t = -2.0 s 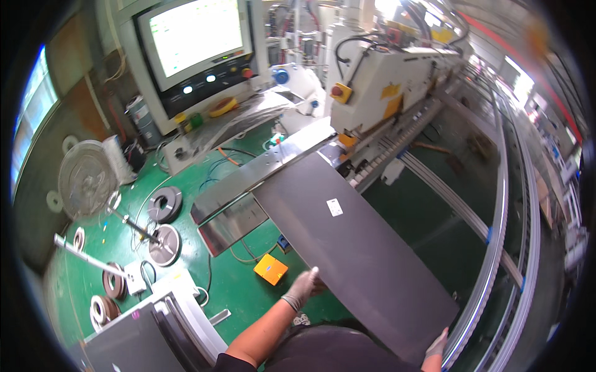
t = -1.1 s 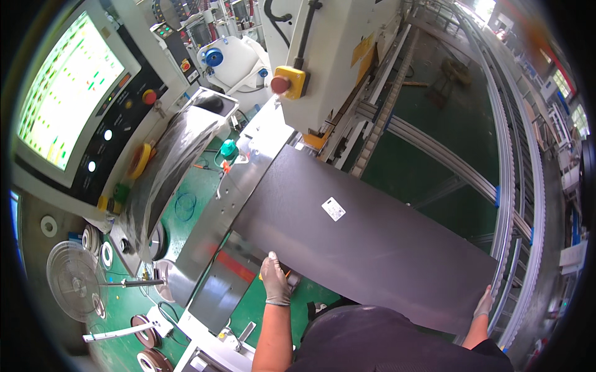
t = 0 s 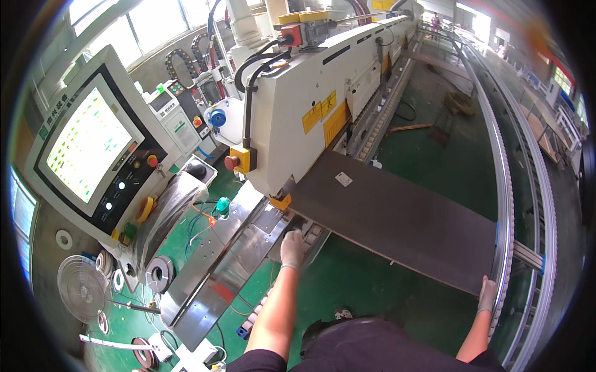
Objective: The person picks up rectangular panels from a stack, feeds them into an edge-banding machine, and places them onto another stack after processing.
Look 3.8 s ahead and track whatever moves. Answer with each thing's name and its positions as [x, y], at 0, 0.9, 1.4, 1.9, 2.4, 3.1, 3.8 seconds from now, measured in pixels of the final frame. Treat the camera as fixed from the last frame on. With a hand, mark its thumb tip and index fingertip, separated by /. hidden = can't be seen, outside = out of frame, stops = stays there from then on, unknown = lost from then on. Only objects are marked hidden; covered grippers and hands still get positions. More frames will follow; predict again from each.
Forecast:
narrow dark gray panel: [396, 219] hidden hidden hidden hidden hidden [433, 105]
narrow dark gray panel: hidden hidden hidden hidden outside [236, 362] [322, 341]
left hand: [302, 233]/[301, 233] outside outside outside outside outside [261, 347]/[271, 345]
right hand: [486, 276]/[486, 284] [260, 303]/[258, 299] [268, 281]/[272, 277] [251, 338]/[253, 335] outside [375, 265]/[368, 269] [461, 367]/[459, 370]

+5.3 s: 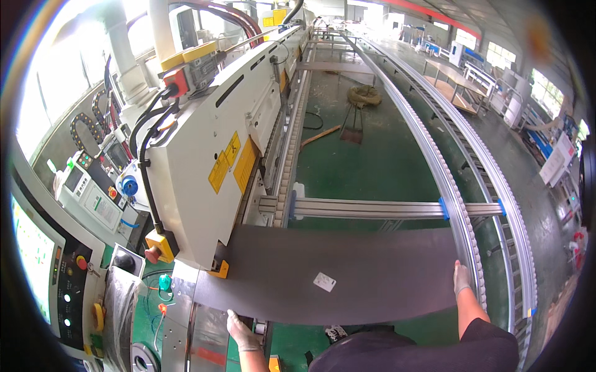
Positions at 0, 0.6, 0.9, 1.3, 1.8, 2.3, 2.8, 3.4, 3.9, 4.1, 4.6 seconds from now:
narrow dark gray panel: [335, 274] [331, 221] hidden hidden hidden hidden hidden hidden hidden hidden hidden
left hand: [226, 310]/[236, 306] [260, 342]/[247, 339] outside unknown
right hand: [456, 259]/[454, 268] [365, 248]/[367, 233] [272, 305]/[262, 296] [242, 363]/[244, 353] [236, 343]/[243, 332] [236, 348]/[241, 336] outside unknown

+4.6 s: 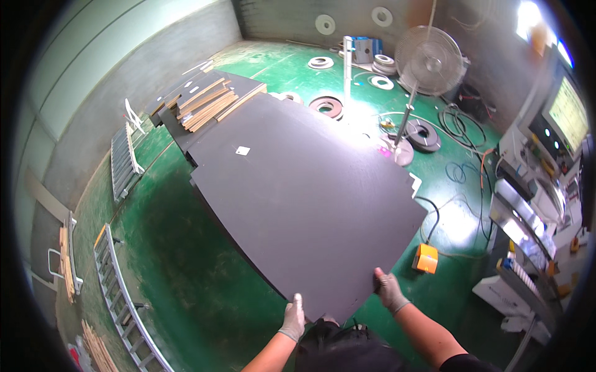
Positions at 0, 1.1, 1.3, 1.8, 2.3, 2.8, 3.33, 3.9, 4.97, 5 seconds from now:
wide dark gray notched panel: [303, 200] [440, 287] [467, 289] [481, 313] [492, 304] [496, 298] [503, 305] [513, 318] [532, 344] [532, 344]
left hand: [293, 297]/[302, 302] [334, 291]/[344, 288] [376, 277]/[382, 277] [442, 271]/[443, 275] [465, 257]/[464, 264] [471, 250]/[468, 254] [490, 265]/[479, 279] [517, 282]/[513, 274] [499, 278]/[503, 267] [497, 281]/[501, 270]
right hand: [379, 265]/[373, 271] [473, 353]/[463, 349] outside/[460, 371] outside outside outside outside outside [483, 358]/[481, 360] [482, 354]/[479, 355]

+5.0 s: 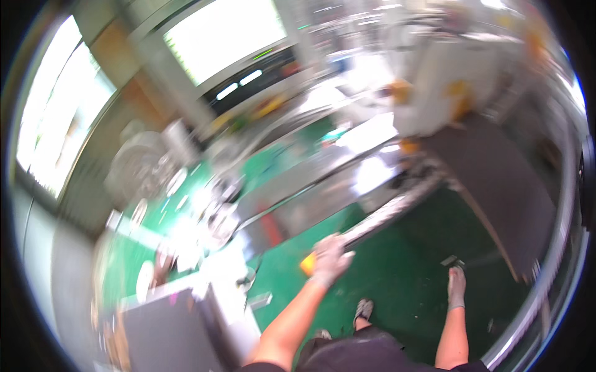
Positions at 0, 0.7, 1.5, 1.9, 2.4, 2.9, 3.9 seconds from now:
wide dark gray notched panel: [168, 335] [168, 335] outside outside outside outside outside
left hand: [349, 256]/[342, 242] outside outside outside outside outside [224, 335]/[238, 327]
right hand: [449, 271]/[450, 269] [265, 353]/[273, 351] [237, 366]/[245, 369] [288, 369]/outside [281, 364]/[282, 362] [383, 328]/[379, 329] [438, 368]/[431, 361]

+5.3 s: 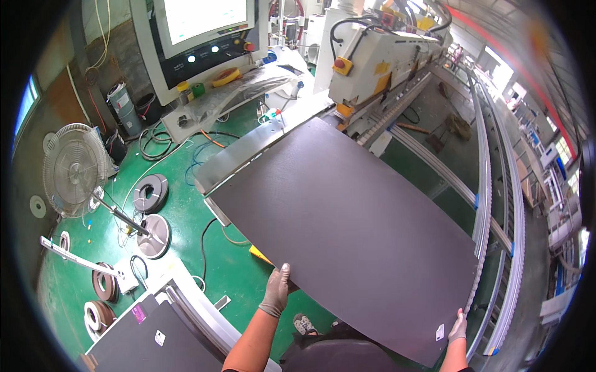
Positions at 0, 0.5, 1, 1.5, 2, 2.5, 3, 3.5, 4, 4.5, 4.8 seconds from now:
wide dark gray notched panel: [345, 232] [341, 210] [343, 169] [359, 150] [389, 146] [409, 148] [472, 110] stops
wide dark gray notched panel: [140, 346] [140, 346] [140, 346] [140, 346] [140, 346] [140, 346] [140, 346] [140, 346] outside outside [193, 370]
left hand: [284, 265]/[292, 266] [250, 227]/[258, 227] [268, 213]/[271, 214] [295, 197]/[295, 211] [331, 169]/[318, 183] [338, 182]/[328, 175] [324, 177]/[313, 172] [276, 308]/[274, 307] outside outside outside/[306, 367]
right hand: [460, 309]/[453, 308] [462, 309]/[457, 309] [473, 299]/[467, 308] [479, 281]/[476, 291] [477, 254]/[477, 265] [477, 245]/[477, 258] [394, 241]/[393, 249] [358, 248]/[362, 250] [326, 248]/[330, 250] [249, 326]/[254, 327] [261, 330]/[264, 333]

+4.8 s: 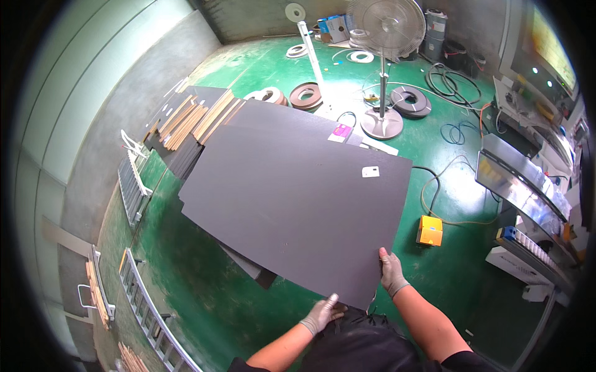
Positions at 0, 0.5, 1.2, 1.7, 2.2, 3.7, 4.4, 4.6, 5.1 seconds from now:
wide dark gray notched panel: [293, 195] [326, 253] [436, 328] [487, 337] [479, 336] [527, 275] [539, 295] [548, 293] hidden
left hand: [333, 292]/[341, 300] [282, 280]/[289, 277] [329, 285]/[340, 279] [411, 260]/[415, 263] [427, 246]/[431, 251] [485, 200]/[480, 210] [513, 224]/[500, 235] [523, 236]/[511, 236] [517, 253]/[513, 240]
right hand: [384, 248]/[378, 252] [435, 308]/[427, 306] outside outside outside outside outside outside outside

